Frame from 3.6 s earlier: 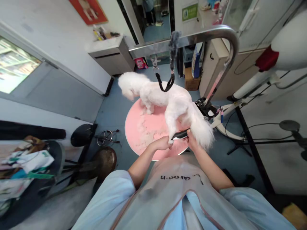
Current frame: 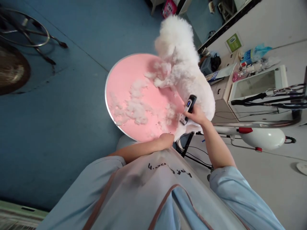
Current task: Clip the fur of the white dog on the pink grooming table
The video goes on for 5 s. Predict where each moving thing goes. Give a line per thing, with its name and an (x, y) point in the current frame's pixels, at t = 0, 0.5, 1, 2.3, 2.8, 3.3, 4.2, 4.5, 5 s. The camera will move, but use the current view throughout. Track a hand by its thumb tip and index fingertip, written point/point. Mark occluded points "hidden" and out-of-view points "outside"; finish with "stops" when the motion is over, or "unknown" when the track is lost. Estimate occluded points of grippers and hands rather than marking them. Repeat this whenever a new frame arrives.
black and silver electric clipper: (189, 109) (178, 111) (176, 118) (219, 117) (215, 120) (198, 130) (176, 136) (167, 133) (184, 132)
small white dog: hidden hidden (192, 82) (187, 84) (193, 91) (193, 95) (194, 103) (192, 102) (195, 99)
right hand: (185, 112)/(187, 108) (173, 114)/(177, 111) (170, 121)/(174, 121) (212, 121)/(211, 115) (211, 117)/(212, 116) (193, 128)/(194, 126) (173, 132)/(174, 130) (164, 131)/(166, 128) (179, 128)/(179, 126)

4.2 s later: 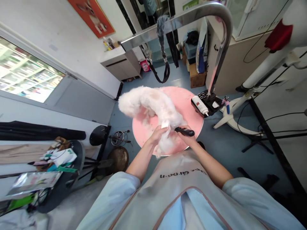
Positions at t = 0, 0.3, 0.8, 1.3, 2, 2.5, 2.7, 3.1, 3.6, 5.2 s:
black and silver electric clipper: (185, 132) (176, 135) (187, 123) (171, 134) (189, 118) (184, 116) (181, 114) (180, 114) (180, 98) (155, 83)
left hand: (170, 129)/(168, 131) (165, 130)/(163, 131) (164, 128)/(165, 129) (165, 127)/(164, 129) (168, 139)/(165, 140) (175, 144)/(173, 147) (174, 145)/(173, 149) (172, 145)/(171, 149) (173, 144)/(171, 147) (178, 145)/(178, 147)
right hand: (177, 131)/(179, 128) (171, 136)/(172, 132) (177, 124)/(179, 122) (167, 137)/(168, 131) (181, 121)/(183, 119) (180, 111)/(184, 116) (178, 112)/(182, 116) (177, 116)/(180, 114) (174, 102)/(177, 103) (152, 94)/(153, 89)

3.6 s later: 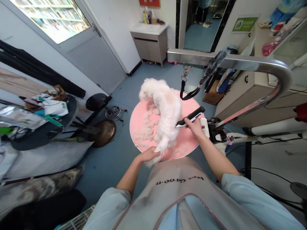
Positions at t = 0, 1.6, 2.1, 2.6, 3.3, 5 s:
black and silver electric clipper: (190, 117) (175, 93) (162, 111) (167, 91) (155, 95) hidden
left hand: (163, 156)/(159, 156) (166, 157)/(165, 159) stops
right hand: (183, 119)/(185, 120) (167, 101)/(171, 96) (159, 114)/(162, 108) (162, 87)/(165, 84) (153, 97)/(154, 93) unknown

